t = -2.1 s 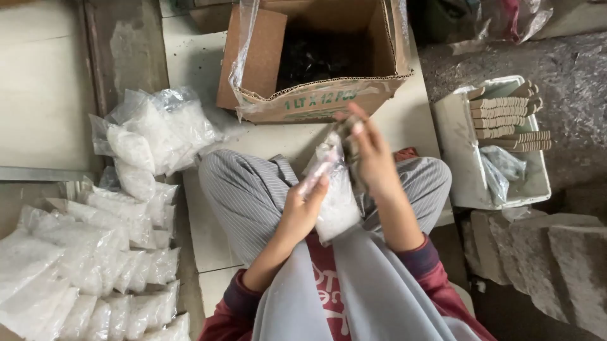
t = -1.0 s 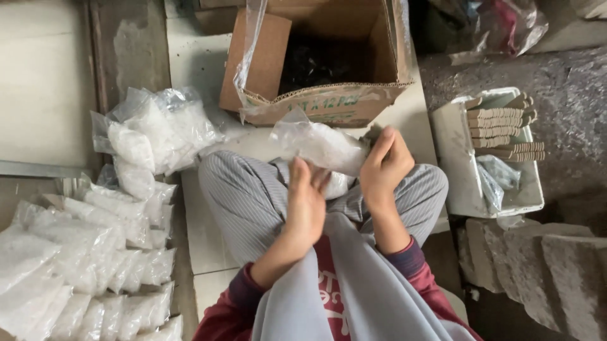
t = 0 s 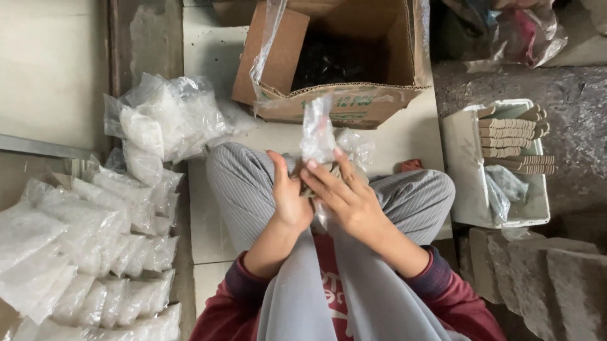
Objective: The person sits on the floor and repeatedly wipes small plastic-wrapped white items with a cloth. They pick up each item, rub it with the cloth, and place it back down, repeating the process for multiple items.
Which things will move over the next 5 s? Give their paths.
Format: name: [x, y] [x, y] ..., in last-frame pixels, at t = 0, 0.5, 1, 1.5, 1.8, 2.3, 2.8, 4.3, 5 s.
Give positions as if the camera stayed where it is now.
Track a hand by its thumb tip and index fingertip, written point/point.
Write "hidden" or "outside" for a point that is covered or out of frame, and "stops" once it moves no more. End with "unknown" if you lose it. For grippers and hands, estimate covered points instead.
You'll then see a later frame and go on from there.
olive-grey wiping cloth: [318, 180] [320, 152] [313, 169] [342, 158] [358, 144] [354, 177] [375, 172] [357, 189] [357, 184]
clear plastic packet of white granules: [319, 152] [306, 152] [312, 144] [312, 160] [328, 171] [326, 170] [314, 163] [304, 167] [290, 169]
left hand: [267, 147]/[324, 141] [292, 165]/[314, 133] [278, 163]/[325, 129] [272, 161]/[313, 107] [293, 150]/[334, 109] [276, 151]/[319, 108] [253, 150]/[301, 110] [248, 152]/[277, 118] [236, 158]/[261, 124]
right hand: [315, 192]/[304, 175] [319, 179]/[321, 135] [322, 188]/[308, 174] [359, 150]/[337, 145] [366, 146]/[355, 134] [372, 161]/[357, 172] [405, 144]/[379, 140] [363, 173]/[366, 176] [356, 178]/[371, 159]

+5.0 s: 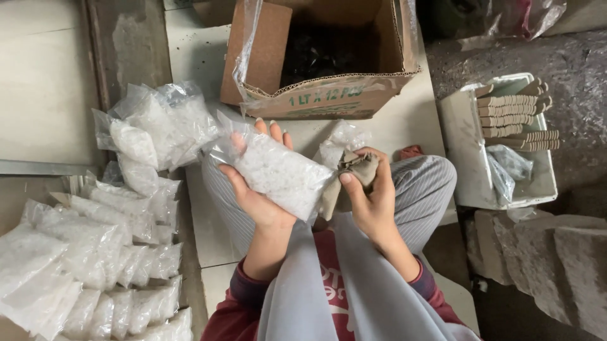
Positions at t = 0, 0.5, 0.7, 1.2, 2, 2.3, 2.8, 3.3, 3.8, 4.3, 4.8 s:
olive-grey wiping cloth: [347, 180] [350, 177] [343, 185] [377, 178] [375, 173] [338, 182] [343, 191] [341, 192] [358, 194] [334, 185] [336, 181]
clear plastic packet of white granules: [277, 170] [283, 171] [280, 171] [292, 173] [272, 165] [275, 167] [284, 171] [281, 167] [240, 153] [267, 163] [238, 156]
left hand: [220, 165]/[242, 128] [223, 162]/[246, 124] [221, 162]/[245, 125] [230, 160]/[262, 123] [211, 157]/[230, 119] [214, 158]/[233, 121] [224, 163]/[254, 123] [223, 160]/[248, 123] [187, 151]/[199, 110] [210, 156]/[233, 118] [177, 153]/[191, 109]
right hand: [345, 174]/[359, 153] [370, 172]/[353, 170] [346, 176]/[367, 137] [390, 159]/[387, 134] [379, 165]/[391, 134] [329, 196]/[344, 142] [323, 193]/[328, 199] [342, 181]/[338, 188] [333, 201]/[337, 200] [311, 187]/[320, 188] [321, 187]/[322, 171]

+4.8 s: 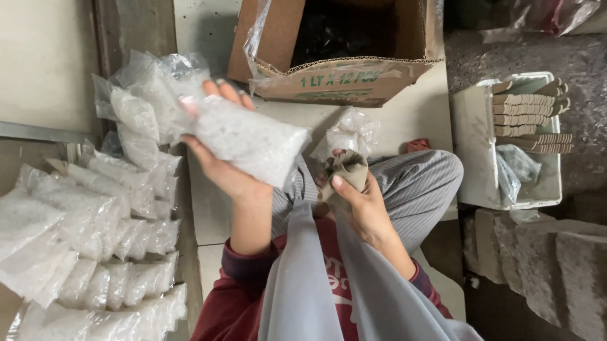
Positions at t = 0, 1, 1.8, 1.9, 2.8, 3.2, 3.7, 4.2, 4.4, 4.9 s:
olive-grey wiping cloth: [347, 172] [345, 173] [337, 152] [345, 162] [383, 166] [351, 175] [317, 184] [334, 143] [332, 164] [366, 165]
clear plastic packet of white granules: [247, 139] [279, 150] [301, 135] [295, 142] [302, 146] [316, 165] [294, 127] [307, 147] [296, 139] [310, 151]
left hand: [183, 131]/[199, 85] [218, 137]/[247, 97] [269, 141]/[313, 124] [252, 146]/[294, 104] [274, 134]/[321, 93] [297, 157]/[330, 125] [276, 128]/[309, 106] [287, 121]/[316, 94] [269, 118]/[295, 94] [287, 124]/[293, 113]
right hand: [331, 177]/[333, 161] [325, 179]/[333, 169] [320, 161]/[347, 99] [329, 172]/[343, 122] [350, 183]/[417, 123] [325, 183]/[315, 133] [318, 184]/[328, 138] [341, 124]/[351, 81] [341, 150]/[342, 116] [389, 146]/[387, 125]

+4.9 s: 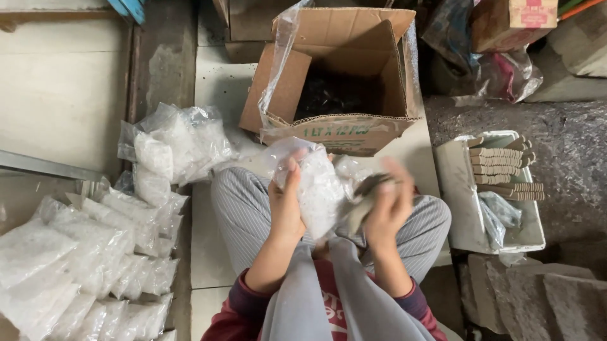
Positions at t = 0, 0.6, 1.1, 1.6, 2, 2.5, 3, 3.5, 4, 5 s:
olive-grey wiping cloth: [363, 201] [371, 155] [332, 195] [352, 196] [378, 208] [314, 185] [334, 211] [357, 243] [343, 267] [288, 205]
clear plastic packet of white granules: [315, 188] [342, 206] [308, 183] [317, 171] [306, 186] [313, 213] [306, 188] [316, 221] [287, 226] [267, 198]
left hand: [297, 163]/[301, 155] [352, 203]/[359, 188] [306, 158]/[313, 168] [304, 156]/[278, 152] [271, 172]/[319, 151] [296, 196]/[317, 173] [284, 194]/[296, 168] [335, 249]/[317, 229] [307, 240]/[301, 226] [259, 230]/[252, 208]
right hand: [383, 184]/[380, 166] [367, 122]/[367, 113] [335, 188]/[344, 155] [355, 189]/[364, 177] [401, 221]/[391, 185] [319, 188]/[309, 155] [349, 202]/[331, 190] [364, 237]/[354, 230] [335, 266]/[335, 247] [283, 210]/[286, 172]

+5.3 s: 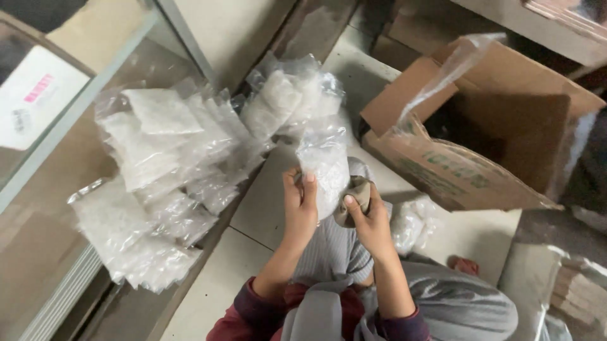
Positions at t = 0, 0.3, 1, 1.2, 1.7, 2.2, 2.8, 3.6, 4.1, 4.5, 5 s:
olive-grey wiping cloth: [354, 199] [293, 131] [405, 199] [454, 266] [420, 250] [470, 304] [478, 288] [477, 279] [517, 280] [494, 272] [495, 264]
clear plastic packet of white granules: [323, 170] [261, 97] [254, 122] stops
clear plastic packet of white granules: hidden hidden hidden [421, 222] [420, 228] [441, 251] [451, 270] [440, 296] [456, 295] [455, 293] [445, 299]
left hand: [309, 176]/[304, 168] [266, 133]/[242, 108] [342, 172]/[350, 149] [403, 211]/[416, 199] [410, 238]/[402, 221] [445, 253]/[426, 233] [453, 279]/[458, 254] [445, 297]/[437, 294] [453, 289]/[454, 241] [453, 288]/[449, 232] [442, 290]/[439, 235]
right hand: [347, 197]/[354, 183] [285, 128]/[291, 107] [411, 192]/[424, 179] [465, 237]/[450, 254] [412, 246]/[422, 246] [467, 291]/[478, 270] [475, 290]/[491, 276] [460, 283]/[478, 269] [503, 297]/[522, 260] [486, 263]/[493, 257] [502, 253]/[503, 245]

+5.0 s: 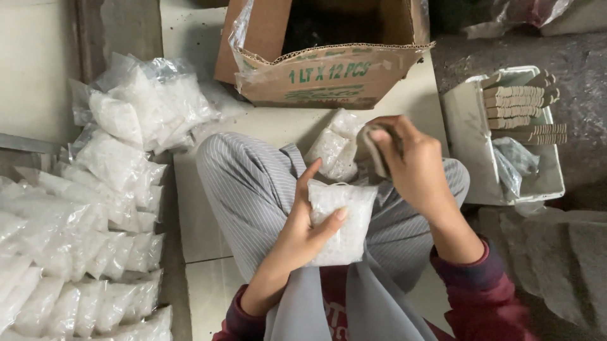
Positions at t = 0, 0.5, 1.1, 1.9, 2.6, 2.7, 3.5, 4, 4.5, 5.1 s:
olive-grey wiping cloth: [377, 150] [332, 166] [381, 138] [460, 124] [443, 159] [475, 155] [366, 152] [349, 160] [363, 158] [385, 176]
clear plastic packet of white granules: [339, 222] [343, 218] [341, 212] [345, 210] [345, 213] [345, 216] [341, 195] [308, 150] [327, 157] [359, 145]
left hand: [339, 212]/[312, 159] [352, 213]/[307, 158] [347, 209]/[299, 146] [348, 217]/[306, 156] [348, 217]/[311, 156] [347, 217]/[313, 159] [346, 183]/[340, 172] [303, 151]/[297, 156] [334, 160]/[315, 138] [295, 164]/[316, 144]
right hand: [375, 135]/[375, 126] [323, 173]/[327, 152] [407, 123]/[395, 101] [484, 116]/[474, 104] [446, 151]/[437, 157] [498, 125]/[470, 137] [361, 148]/[358, 141] [320, 186]/[325, 171] [340, 164]/[355, 126] [364, 158]/[390, 153]

